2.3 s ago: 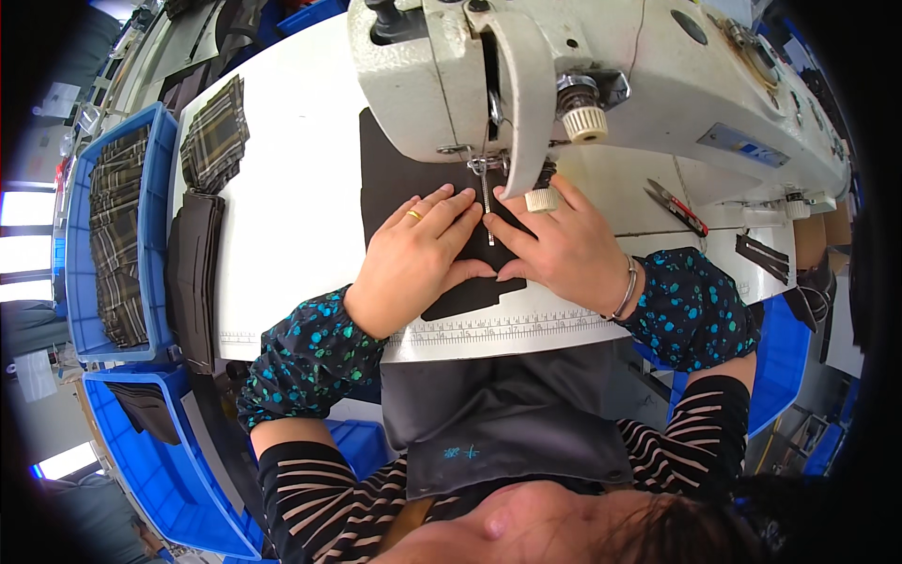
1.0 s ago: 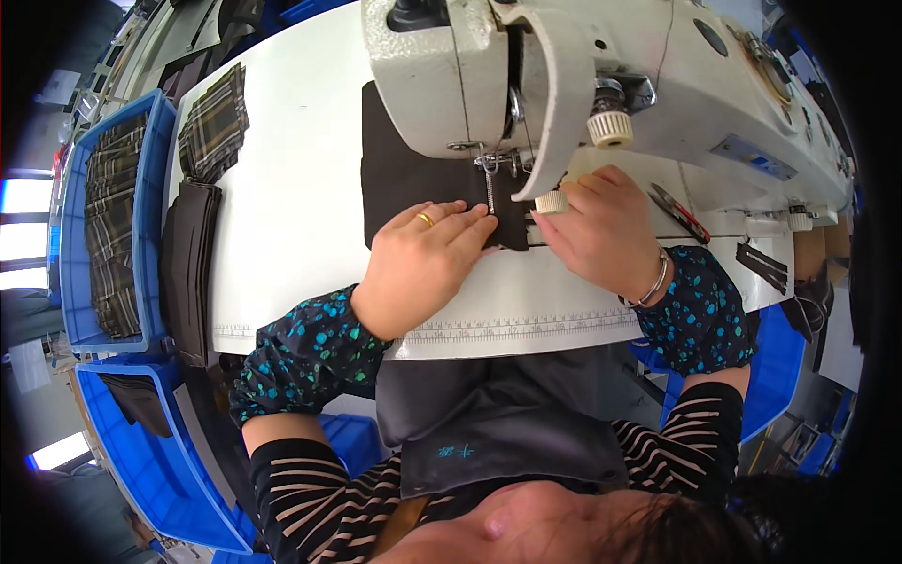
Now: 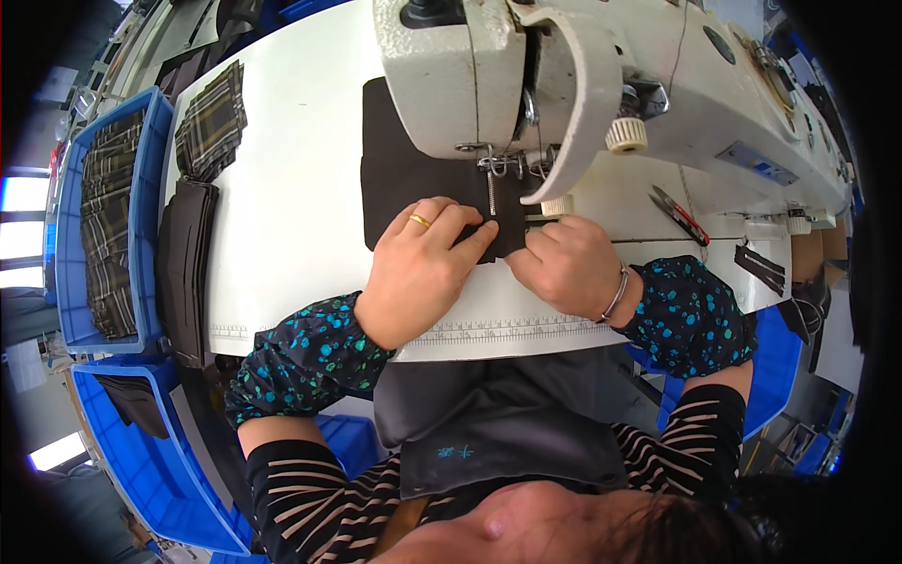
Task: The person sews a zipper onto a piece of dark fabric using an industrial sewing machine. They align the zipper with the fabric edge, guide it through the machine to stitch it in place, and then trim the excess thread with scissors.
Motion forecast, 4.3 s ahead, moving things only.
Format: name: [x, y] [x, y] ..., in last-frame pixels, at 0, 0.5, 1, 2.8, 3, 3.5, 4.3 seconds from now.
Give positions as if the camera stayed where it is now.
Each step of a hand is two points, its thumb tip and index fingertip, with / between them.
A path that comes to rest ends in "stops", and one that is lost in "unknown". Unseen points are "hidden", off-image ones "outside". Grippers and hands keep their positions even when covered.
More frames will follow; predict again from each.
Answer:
dark fabric panel with zipper: [454, 178] [454, 178] [453, 176] [443, 166] [441, 166] [439, 166] [431, 161]
left hand: [461, 256]/[488, 225] [463, 257]/[484, 229] [467, 267]/[491, 225] [475, 222]/[488, 193] [473, 222]/[485, 191] [473, 219]/[488, 188] [472, 213]/[484, 183]
right hand: [522, 264]/[532, 267] [520, 263]/[523, 262] [525, 265]/[535, 266] [504, 238]/[514, 208] [503, 236]/[515, 208] [519, 207]/[516, 189] [507, 219]/[513, 202]

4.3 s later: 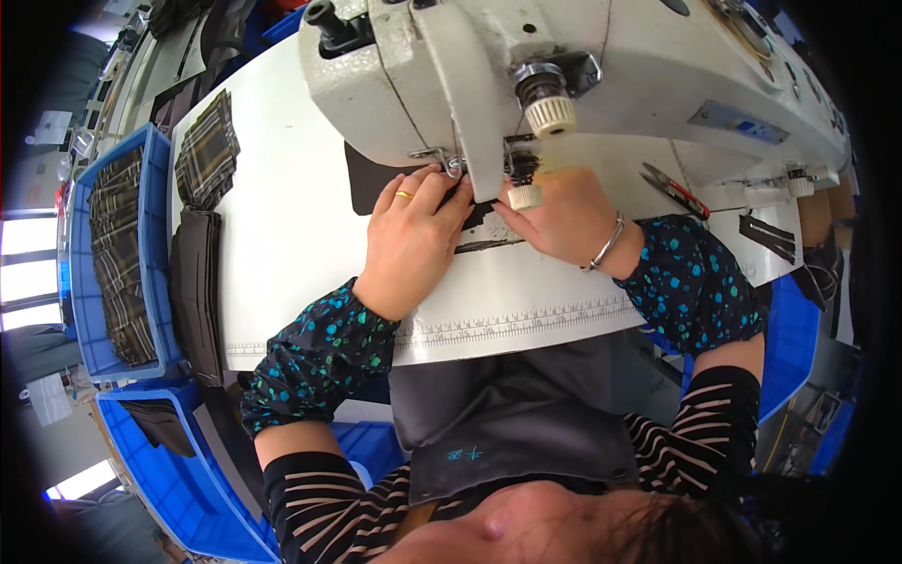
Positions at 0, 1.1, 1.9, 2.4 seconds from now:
dark fabric panel with zipper: [416, 165] [416, 164] [553, 170] [551, 168]
left hand: [462, 211]/[470, 180] [458, 206]/[464, 182] [447, 209]/[462, 182] [475, 226]/[454, 201]
right hand: [496, 213]/[501, 195] [507, 191]/[508, 183] [501, 218]/[509, 201] [509, 216]/[500, 186]

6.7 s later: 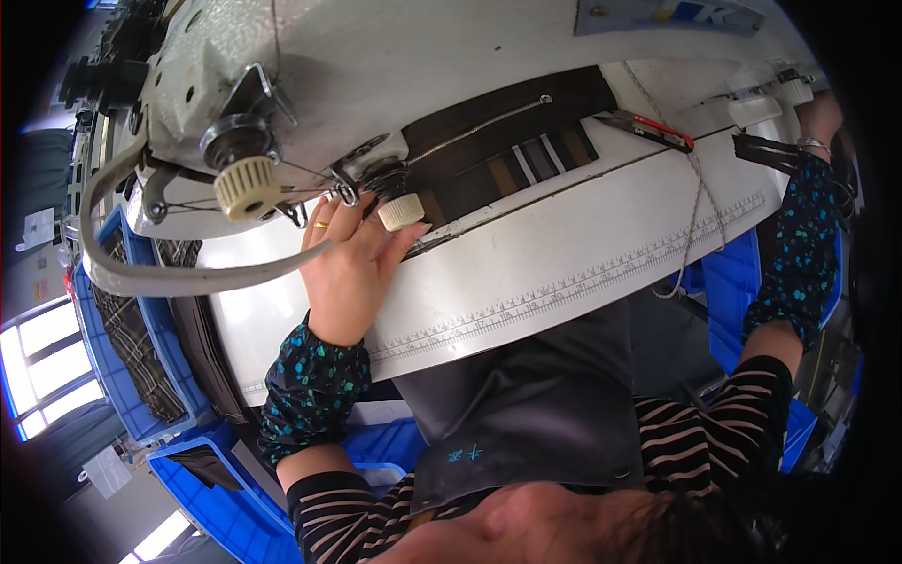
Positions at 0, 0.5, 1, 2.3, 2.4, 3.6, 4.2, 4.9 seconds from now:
dark fabric panel with zipper: [458, 152] [462, 153] [477, 144] [508, 116] [497, 112] [425, 156] [438, 151] [438, 158]
left hand: [410, 228]/[385, 191] [412, 228]/[389, 190] [408, 213]/[393, 194] [430, 178]/[431, 145] [436, 185]/[434, 153] [383, 226]/[365, 195] [375, 175]/[384, 144] [360, 178]/[376, 144]

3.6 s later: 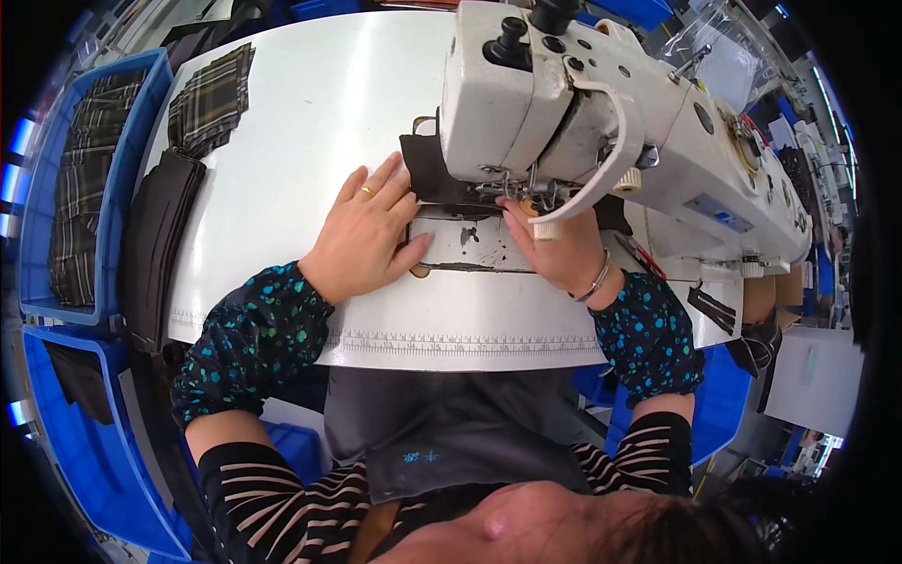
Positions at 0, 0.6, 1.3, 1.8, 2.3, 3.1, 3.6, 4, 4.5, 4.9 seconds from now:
dark fabric panel with zipper: [486, 199] [495, 201] [494, 206] [497, 207] [502, 206] [495, 204] [494, 213] [497, 207] [512, 212] [515, 208]
left hand: [418, 233]/[413, 200] [432, 190]/[452, 170] [415, 184]/[443, 167] [417, 182]/[445, 167] [422, 180]/[446, 163] [410, 194]/[430, 158] [437, 226]/[450, 207] [441, 227]/[456, 210] [445, 241]/[471, 208] [443, 238]/[474, 204]
right hand: [503, 220]/[514, 214] [514, 224]/[506, 211] [509, 228]/[504, 215] [518, 224]/[510, 208] [512, 233]/[511, 223] [497, 249]/[491, 208] [506, 231]/[497, 201] [500, 236]/[494, 211] [517, 239]/[512, 206] [828, 204]/[823, 194]

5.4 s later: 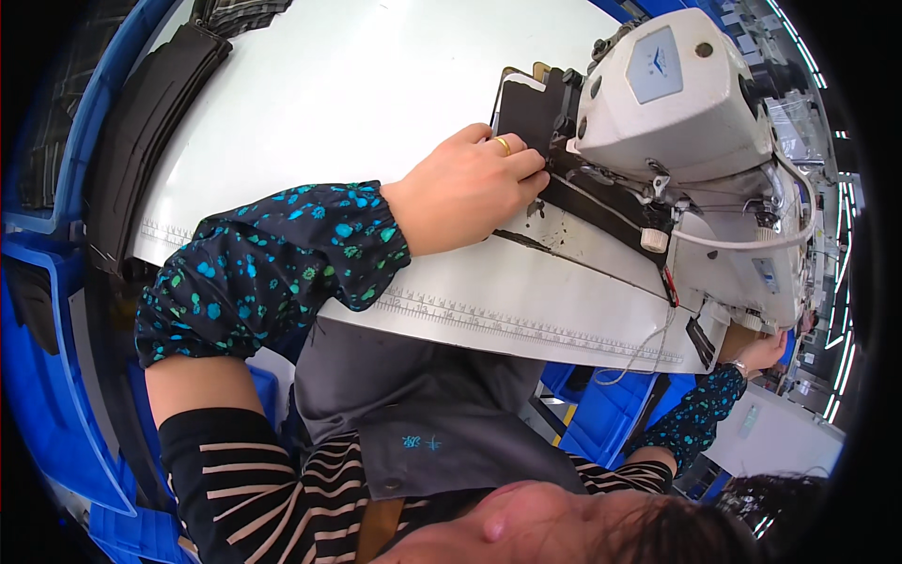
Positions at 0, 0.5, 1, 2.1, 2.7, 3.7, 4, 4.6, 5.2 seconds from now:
dark fabric panel with zipper: [578, 195] [580, 193] [577, 189] [581, 190] [585, 194] [587, 192] [587, 185] [592, 189] [595, 189]
left hand: [496, 197]/[538, 177] [505, 195]/[540, 179] [506, 194]/[539, 177] [515, 193]/[538, 177] [514, 195]/[542, 180] [494, 190]/[515, 170] [493, 191]/[513, 173] [497, 192]/[517, 169] [496, 191]/[516, 165]
right hand: [786, 330]/[784, 326] [797, 325]/[795, 320] [779, 325]/[779, 316] [779, 322]/[781, 314] [784, 330]/[787, 323] [724, 289]/[738, 274] [532, 212]/[541, 191] [545, 212]/[547, 188] [545, 209]/[547, 181]

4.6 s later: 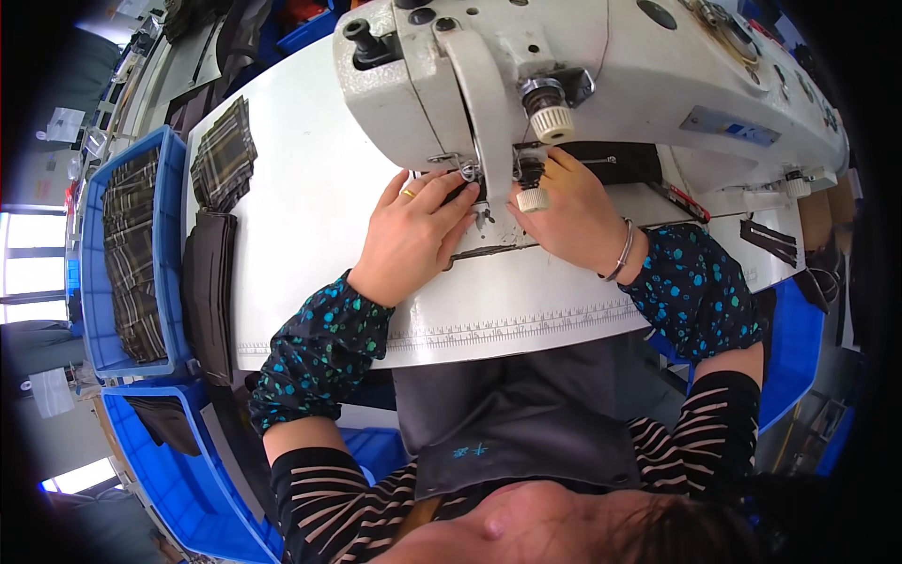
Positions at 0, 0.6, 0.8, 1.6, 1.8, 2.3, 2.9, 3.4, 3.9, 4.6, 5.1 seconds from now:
dark fabric panel with zipper: [550, 164] [552, 162] [554, 160] [538, 274] stops
left hand: [466, 220]/[472, 192] [464, 220]/[468, 189] [464, 220]/[468, 191] [480, 254]/[474, 200] [488, 256]/[476, 200] [482, 250]/[475, 203] stops
right hand: [521, 210]/[512, 188] [518, 208]/[508, 183] [531, 201]/[524, 172] [508, 264]/[505, 214] [512, 263]/[509, 214] [511, 265]/[509, 214] [511, 264]/[510, 215] [511, 265]/[507, 214] [508, 267]/[501, 212] [511, 266]/[495, 207] [514, 265]/[493, 204]

